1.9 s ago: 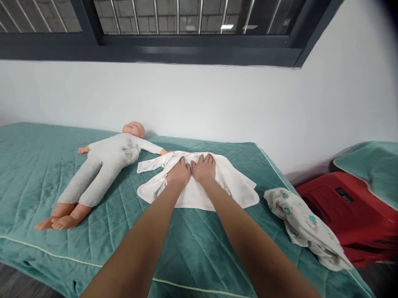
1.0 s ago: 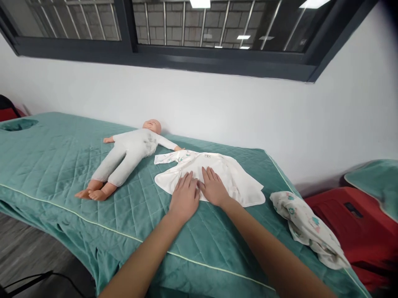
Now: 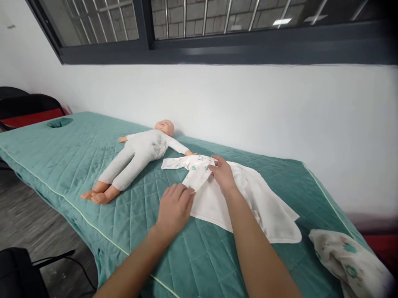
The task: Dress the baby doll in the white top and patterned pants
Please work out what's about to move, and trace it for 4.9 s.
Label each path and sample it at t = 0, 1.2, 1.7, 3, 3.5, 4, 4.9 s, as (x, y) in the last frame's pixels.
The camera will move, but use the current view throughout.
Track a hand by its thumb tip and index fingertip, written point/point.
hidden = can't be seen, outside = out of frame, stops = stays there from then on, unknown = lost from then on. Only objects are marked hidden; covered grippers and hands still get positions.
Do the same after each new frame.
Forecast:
white baby top with teal print: (230, 194) (223, 189) (226, 190) (209, 192) stops
left hand: (192, 193)/(193, 193) (171, 180)/(169, 173) (176, 162)/(173, 154) (167, 163)/(169, 161) stops
right hand: (209, 165)/(211, 155) (207, 168)/(205, 166) (207, 170)/(204, 168) (266, 207)/(259, 198) (293, 183)/(290, 177) (294, 187)/(303, 187) (285, 178)/(287, 170)

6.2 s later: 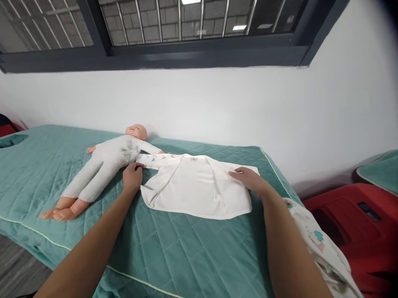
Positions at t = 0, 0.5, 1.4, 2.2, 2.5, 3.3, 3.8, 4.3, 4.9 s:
baby doll with white cloth body: (113, 156) (113, 156) (113, 156) (115, 149) (87, 133) (195, 172) (196, 178) (201, 180) (213, 180)
white baby top with teal print: (193, 186) (192, 187) (202, 185) (202, 185) (202, 185) (202, 185) (231, 197) (180, 188) (187, 189)
left hand: (139, 168)/(144, 165) (140, 167)/(144, 165) (96, 182)/(99, 172) (87, 148)/(100, 155) (45, 131)/(69, 141) (178, 176)/(183, 171) (168, 168)/(174, 165) (167, 167)/(170, 167) (156, 163)/(159, 164)
right hand: (229, 172)/(232, 175) (212, 167)/(211, 162) (182, 186)/(176, 179) (124, 128)/(145, 127) (96, 105)/(125, 106) (202, 143)/(212, 138) (171, 154)/(171, 148) (171, 158)/(172, 153) (175, 161)/(179, 158)

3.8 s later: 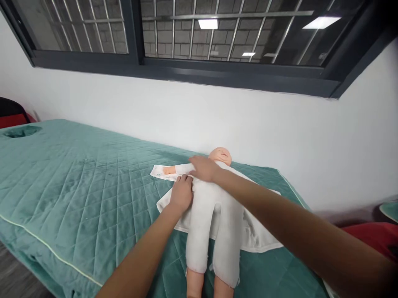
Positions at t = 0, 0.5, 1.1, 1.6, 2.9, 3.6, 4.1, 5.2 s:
baby doll with white cloth body: (216, 197) (220, 200) (237, 203) (236, 202) (236, 200) (231, 198) (213, 194) (211, 197)
white baby top with teal print: (248, 222) (190, 204) (199, 206) (197, 209) (203, 204) (196, 206) (231, 218) (204, 192)
left hand: (188, 183)/(192, 179) (185, 181)/(187, 182) (175, 176)/(177, 177) (173, 174)/(174, 176) (183, 176)/(183, 176) (197, 173)/(194, 178) (212, 162)/(211, 165) (198, 221)/(201, 213)
right hand: (192, 168)/(190, 161) (190, 172)/(191, 167) (197, 177)/(199, 173) (197, 177)/(200, 175) (232, 171)/(233, 164) (250, 181)/(251, 187) (232, 183)/(233, 184) (233, 186)/(232, 186)

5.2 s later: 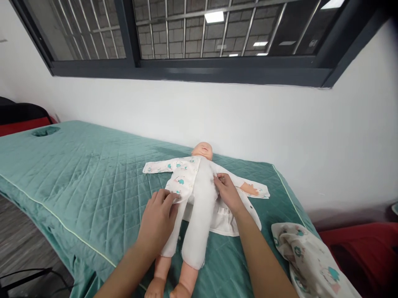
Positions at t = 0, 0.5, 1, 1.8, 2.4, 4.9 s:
white baby top with teal print: (187, 180) (185, 184) (185, 183) (185, 183) (185, 183) (222, 210)
left hand: (175, 203)/(179, 198) (166, 183)/(168, 179) (164, 171)/(158, 163) (164, 175)/(166, 171) (167, 173)/(167, 173) (236, 175)/(241, 176)
right hand: (214, 177)/(216, 177) (214, 177)/(216, 177) (214, 176)/(216, 177) (214, 176)/(216, 177) (214, 177)/(215, 177) (221, 191)/(216, 181)

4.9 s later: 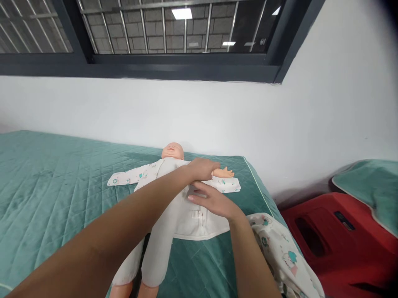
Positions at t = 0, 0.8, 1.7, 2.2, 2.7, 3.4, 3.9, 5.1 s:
baby doll with white cloth body: (165, 189) (163, 189) (161, 189) (160, 189) (159, 190) (158, 193) stops
white baby top with teal print: (193, 214) (200, 204) (202, 194) (198, 198) (186, 195) (160, 184) (162, 185) (153, 187)
left hand: (208, 173)/(213, 174) (209, 180)/(212, 177) (205, 185)/(205, 183) (206, 183)/(204, 183) unknown
right hand: (189, 195)/(185, 184) (225, 180)/(227, 182) (240, 170)/(247, 178) (225, 166)/(233, 173) (196, 170)/(198, 164) (159, 190)/(157, 188) (155, 196)/(158, 192) (161, 223)/(158, 202)

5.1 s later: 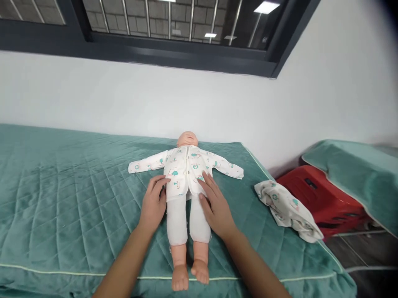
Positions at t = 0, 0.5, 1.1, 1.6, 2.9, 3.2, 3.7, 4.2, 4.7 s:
baby doll with white cloth body: (187, 175) (187, 175) (187, 175) (187, 175) (190, 166) stops
white baby top with teal print: (187, 169) (188, 169) (188, 170) (189, 170) (190, 162) stops
left hand: (165, 189)/(171, 181) (167, 204)/(167, 194) (168, 203)/(169, 195) (161, 204)/(162, 202) (174, 151)/(180, 152) (169, 148)/(175, 148) (137, 150)/(140, 149) unknown
right hand: (202, 196)/(197, 179) (211, 198)/(207, 179) (211, 191)/(211, 183) (221, 200)/(218, 191) (211, 154)/(203, 157) (211, 153)/(204, 156) (223, 156)/(223, 154) (229, 155)/(229, 152) (218, 155)/(232, 147)

